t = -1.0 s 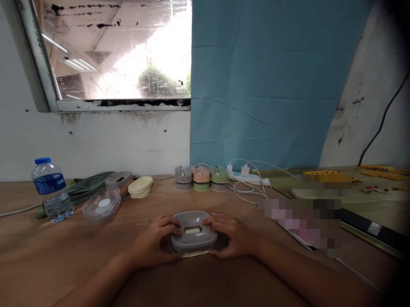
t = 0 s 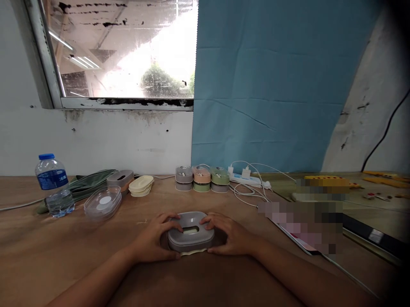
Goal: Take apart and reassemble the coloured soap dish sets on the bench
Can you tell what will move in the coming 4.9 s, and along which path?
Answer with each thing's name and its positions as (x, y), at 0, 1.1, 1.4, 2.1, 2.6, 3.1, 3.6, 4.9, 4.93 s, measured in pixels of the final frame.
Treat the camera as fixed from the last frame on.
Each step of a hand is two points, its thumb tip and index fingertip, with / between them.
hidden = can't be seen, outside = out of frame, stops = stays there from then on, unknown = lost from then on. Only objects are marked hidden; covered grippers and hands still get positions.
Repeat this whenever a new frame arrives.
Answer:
grey slotted soap dish tray: (191, 232) (191, 232) (191, 233) (192, 238) (192, 238) (194, 240) (194, 241) (197, 247) (197, 247)
cream soap dish base: (192, 252) (191, 250) (191, 251) (193, 255) (193, 255) (194, 257) (194, 260) (195, 267) (195, 267)
clear lid with round sticker: (103, 200) (104, 198) (105, 198) (190, 230) (199, 225) (195, 231) (196, 233) (199, 239) (198, 239)
left hand: (177, 260)/(183, 233) (118, 201)/(114, 205) (114, 190)/(114, 193) (168, 212)/(174, 218) (162, 207)/(170, 204) (173, 261)/(174, 210) (174, 259)/(174, 211) (173, 264)/(182, 221) (174, 264)/(182, 221)
right hand: (213, 256)/(207, 233) (213, 251)/(207, 232) (213, 251)/(208, 233) (214, 238)/(202, 222) (215, 244)/(210, 218) (209, 243)/(205, 222) (216, 266)/(206, 231) (221, 276)/(204, 237) (221, 277)/(204, 238)

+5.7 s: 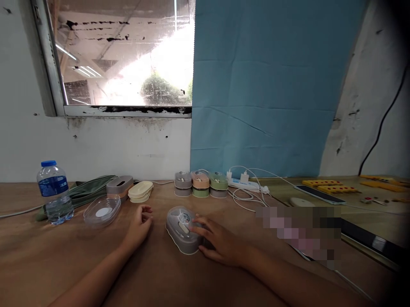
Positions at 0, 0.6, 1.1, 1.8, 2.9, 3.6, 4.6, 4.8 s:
grey slotted soap dish tray: (183, 232) (158, 200) (163, 188) stops
clear lid with round sticker: (183, 225) (159, 195) (163, 185) stops
cream soap dish base: (141, 188) (141, 188) (141, 188) (141, 188) (165, 184) (185, 234) (186, 245) (186, 245)
left hand: (154, 216)/(151, 208) (144, 214)/(140, 211) unknown
right hand: (204, 247)/(188, 230) (162, 214)/(155, 199) (161, 202)/(161, 187) (168, 223)/(170, 223) (212, 235)/(219, 244) (209, 247)/(199, 235) (213, 259)/(202, 257) (213, 259)/(202, 257)

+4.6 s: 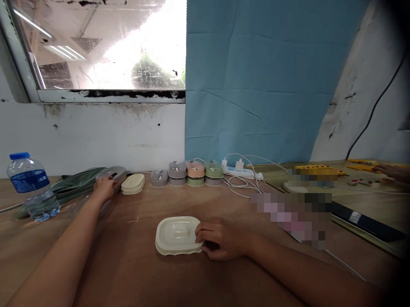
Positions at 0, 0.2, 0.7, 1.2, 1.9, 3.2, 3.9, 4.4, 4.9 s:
cream soap dish base: (180, 235) (180, 235) (180, 235) (179, 228) (176, 238) (184, 238) (184, 239) (184, 243) (182, 243)
grey slotted soap dish tray: (113, 176) (114, 176) (122, 162) (172, 169) (183, 210) (184, 222) (183, 223) (184, 226) (183, 228)
clear lid with round sticker: (82, 207) (82, 207) (82, 207) (82, 207) (82, 207) (82, 207) (94, 206) (129, 192) (178, 230)
left hand: (116, 186)/(118, 184) (117, 184)/(118, 185) (125, 178)/(124, 173) (162, 187)/(167, 180) (175, 235)/(179, 227) (137, 209)/(130, 186) (98, 197)/(93, 203) (115, 188)/(118, 194) (161, 210)/(163, 221)
right hand: (208, 248)/(197, 246) (208, 248)/(197, 246) (208, 248)/(197, 245) (207, 225)/(199, 197) (203, 233)/(191, 214) (204, 237)/(198, 225) (204, 237)/(197, 224) (204, 237)/(199, 220) (201, 248)/(188, 226)

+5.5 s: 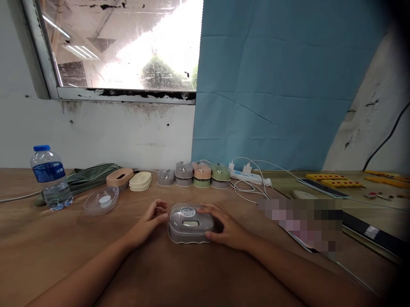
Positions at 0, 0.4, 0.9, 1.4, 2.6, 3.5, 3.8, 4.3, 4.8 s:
cream soap dish base: (190, 242) (190, 246) (186, 261) (169, 233) hidden hidden hidden hidden hidden
grey slotted soap dish tray: (190, 227) (190, 230) (188, 241) (173, 219) (166, 171) stops
clear lid with round sticker: (190, 219) (191, 223) (189, 232) (173, 212) (166, 166) stops
cream soap dish base: (140, 179) (140, 179) (140, 179) (140, 179) (137, 180) (191, 236) (194, 236) (193, 251) (191, 255)
pink slotted soap dish tray: (120, 177) (120, 177) (120, 177) (120, 177) (120, 177) (125, 175) (121, 166) (192, 225) (191, 235)
left hand: (167, 214)/(168, 205) (173, 248)/(180, 213) (165, 258)/(177, 217) (149, 212)/(152, 192) (126, 194)/(123, 190) (126, 181)/(123, 180) (126, 172)/(123, 170) (172, 241)/(184, 232) (155, 216)/(164, 212)
right hand: (206, 235)/(198, 211) (208, 249)/(197, 215) (215, 273)/(193, 222) (189, 241)/(176, 212) (135, 192)/(136, 186) (217, 232)/(208, 236) (217, 229)/(209, 235) (226, 221)/(220, 209) (220, 258)/(200, 242)

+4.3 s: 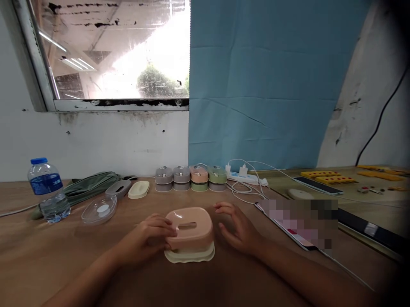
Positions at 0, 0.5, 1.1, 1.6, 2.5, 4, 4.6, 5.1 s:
cream soap dish base: (190, 256) (189, 261) (189, 261) (189, 260) (187, 256) (191, 249) stops
pink slotted soap dish tray: (189, 230) (189, 240) (189, 240) (189, 240) (187, 238) (194, 233) stops
clear lid with round sticker: (99, 209) (99, 209) (106, 205) (129, 212) (188, 230) (194, 226) stops
cream soap dish base: (139, 189) (139, 189) (139, 189) (139, 189) (139, 189) (142, 203) (143, 221) (107, 234)
left hand: (170, 247)/(181, 237) (152, 223)/(161, 218) (110, 210)/(110, 205) unknown
right hand: (222, 224)/(216, 212) (219, 261)/(197, 246) (217, 258)/(197, 247) (216, 259)/(198, 241) (207, 253)/(195, 221) (211, 255)/(202, 220) (213, 254)/(204, 221) (213, 254)/(205, 221)

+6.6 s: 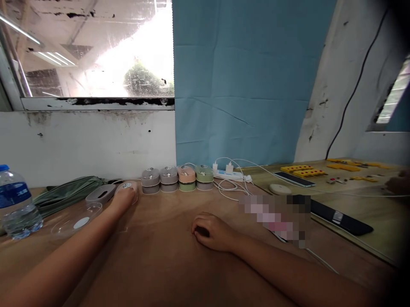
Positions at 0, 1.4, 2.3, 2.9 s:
grey slotted soap dish tray: (101, 195) (106, 192) (171, 230) (181, 229)
left hand: (130, 196)/(133, 195) (107, 199)/(110, 193) (161, 250)/(172, 238) (108, 232)/(113, 221)
right hand: (200, 233)/(193, 235) (201, 234)/(193, 235) (199, 244)/(185, 223) (201, 243)/(196, 232)

